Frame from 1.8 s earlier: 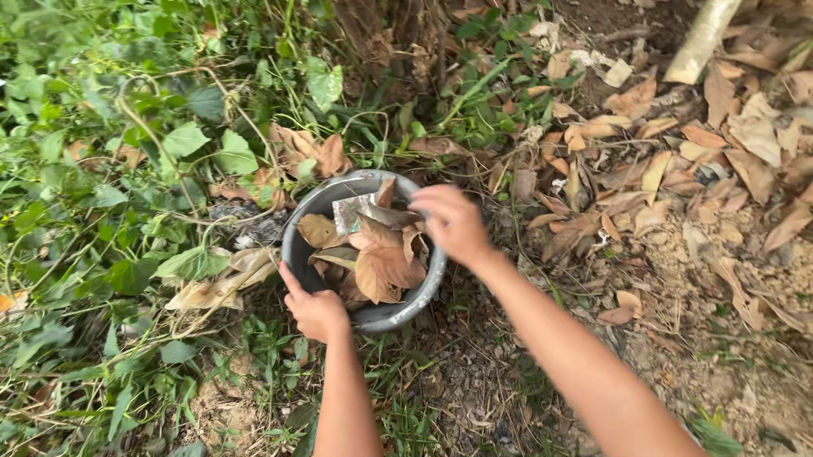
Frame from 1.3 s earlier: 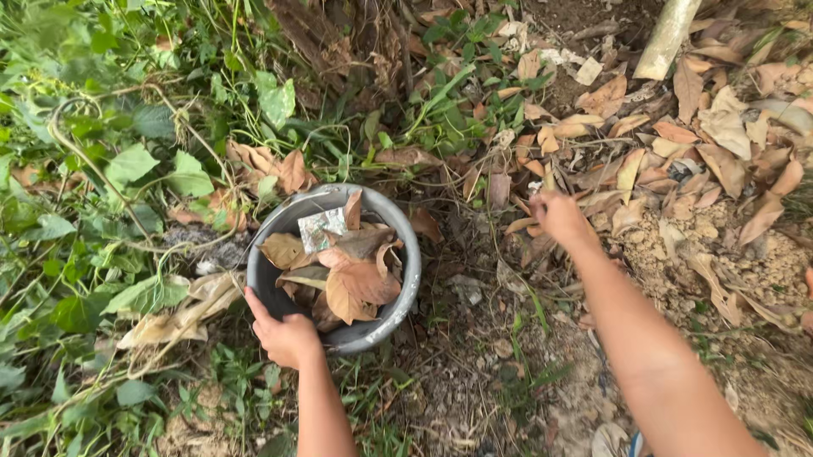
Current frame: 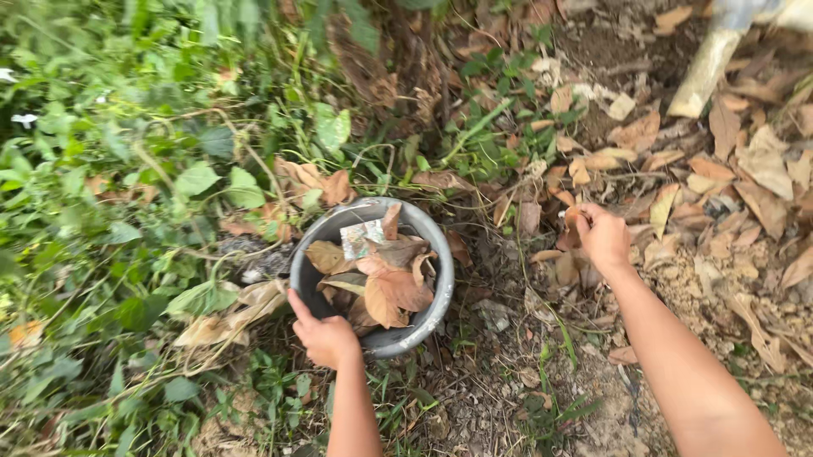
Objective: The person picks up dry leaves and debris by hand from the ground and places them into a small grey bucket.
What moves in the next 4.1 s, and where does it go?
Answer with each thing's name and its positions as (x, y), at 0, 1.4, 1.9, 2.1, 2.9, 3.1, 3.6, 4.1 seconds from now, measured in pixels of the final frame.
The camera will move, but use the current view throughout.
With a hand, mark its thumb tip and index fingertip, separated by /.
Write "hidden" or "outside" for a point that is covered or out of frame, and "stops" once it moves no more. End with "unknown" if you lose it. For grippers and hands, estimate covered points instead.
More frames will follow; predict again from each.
long tan dry leaf: (572, 226) (371, 224) stops
clump of dry leaves with crumpled pale paper: (568, 267) (568, 267) (568, 267) (566, 247) (583, 260) (581, 256) (527, 237) (367, 267)
right hand: (579, 218)/(582, 206) (536, 224)/(528, 214) (569, 276)/(579, 243) (567, 280)/(567, 236) (588, 275)/(589, 251) (596, 262)/(598, 239) (548, 222)/(547, 208) (393, 250)/(390, 226)

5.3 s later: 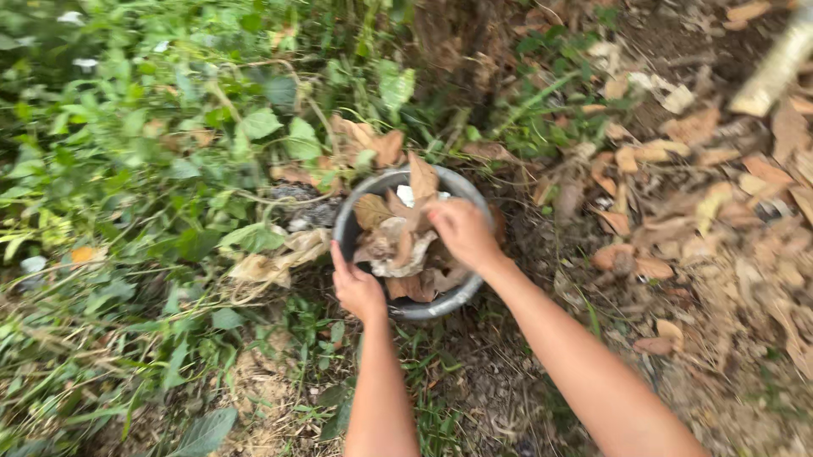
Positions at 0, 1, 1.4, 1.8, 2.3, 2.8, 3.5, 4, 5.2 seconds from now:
small pale wrapper scrap: hidden (566, 280) (546, 257) (509, 300) (512, 298) (506, 195) (388, 209) stops
right hand: (430, 210)/(427, 200) (558, 302)/(560, 274) (555, 257)/(556, 234) (526, 301)/(528, 292) (522, 311)/(519, 295) (505, 211)/(509, 205) (450, 189)/(432, 177) (521, 234)/(523, 223) (563, 228)/(560, 220)

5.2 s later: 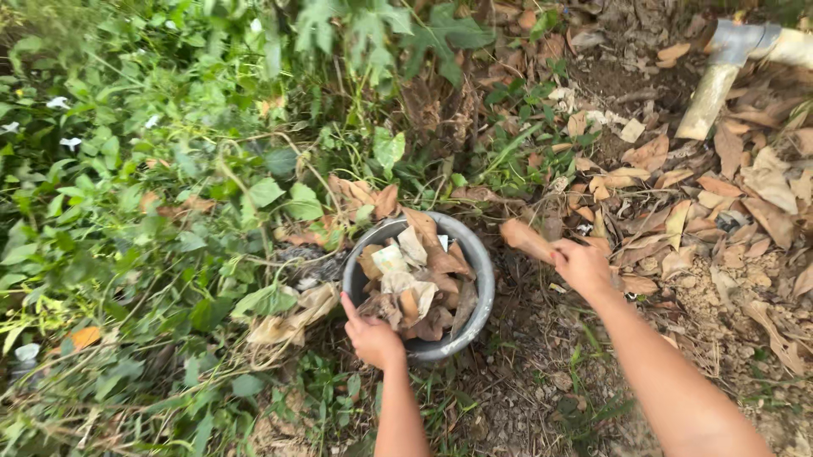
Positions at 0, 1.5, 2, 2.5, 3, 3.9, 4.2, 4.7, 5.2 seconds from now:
small grey bucket: (418, 284) (411, 281) (414, 284) (420, 289) (414, 294) (399, 293) (401, 289) (413, 286) (417, 291)
oblong orange-brown leaf: (527, 240) (419, 246) stops
small oval orange leaves: (667, 352) (667, 352) (667, 352) (667, 352) (667, 352) (668, 362) (671, 318) (476, 252) (430, 274)
left hand: (366, 316)/(338, 293) (353, 307)/(333, 272) (360, 308)/(336, 275) (364, 314)/(344, 286) (365, 301)/(355, 298) (365, 292)/(350, 303) (364, 299)/(349, 299) (349, 305)/(341, 299) (356, 303)/(342, 294)
right hand: (554, 254)/(550, 247) (500, 296)/(491, 269) (537, 251)/(530, 236) (553, 234)/(545, 228) (644, 280)/(637, 271) (659, 363)/(666, 335) (671, 309)/(677, 311) (474, 253)/(470, 238) (446, 244)/(446, 235)

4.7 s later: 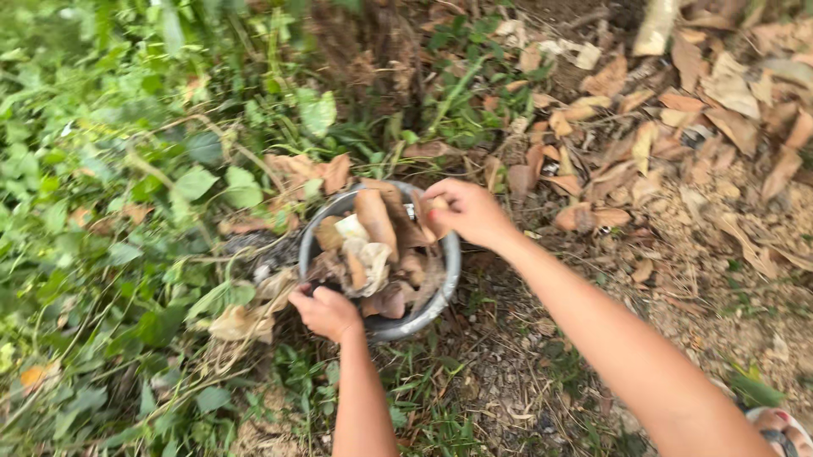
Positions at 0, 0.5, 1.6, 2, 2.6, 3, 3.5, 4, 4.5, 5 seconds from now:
small grey bucket: (380, 259) (384, 264) (384, 274) (377, 270) (398, 264) (396, 254) (391, 249) (387, 256) (377, 273) (377, 273)
small oval orange leaves: (432, 212) (393, 247) stops
handful of reddish-brown leaves: (521, 179) (521, 179) (528, 176) (548, 186) (513, 170) (405, 210) (401, 224) stops
left hand: (316, 290)/(307, 286) (321, 286)/(305, 280) (320, 288)/(318, 288) (318, 292)/(313, 290) (332, 290)/(303, 286) (348, 292)/(335, 292) (330, 285)/(321, 283) (325, 289)/(311, 287) (339, 257)/(318, 243) (332, 278)/(306, 268)
right hand: (431, 214)/(425, 199) (398, 208)/(397, 199) (524, 192)/(547, 172) (545, 193)/(553, 186) (513, 187)/(516, 180) (423, 236)/(419, 208) (418, 258)/(412, 223) (450, 228)/(444, 213) (548, 152)/(541, 138) (579, 184)/(572, 180)

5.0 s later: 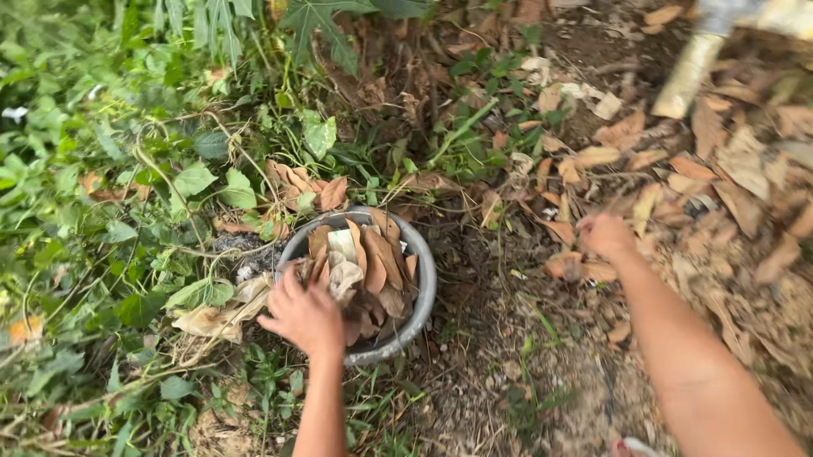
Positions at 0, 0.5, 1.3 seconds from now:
small curled brown leaf: (490, 208) (505, 203) (523, 200)
left hand: (312, 284)/(289, 270) (309, 322)/(284, 297) (313, 316)/(288, 294)
right hand: (584, 231)/(578, 225) (515, 219)/(517, 205) (522, 218)/(519, 203)

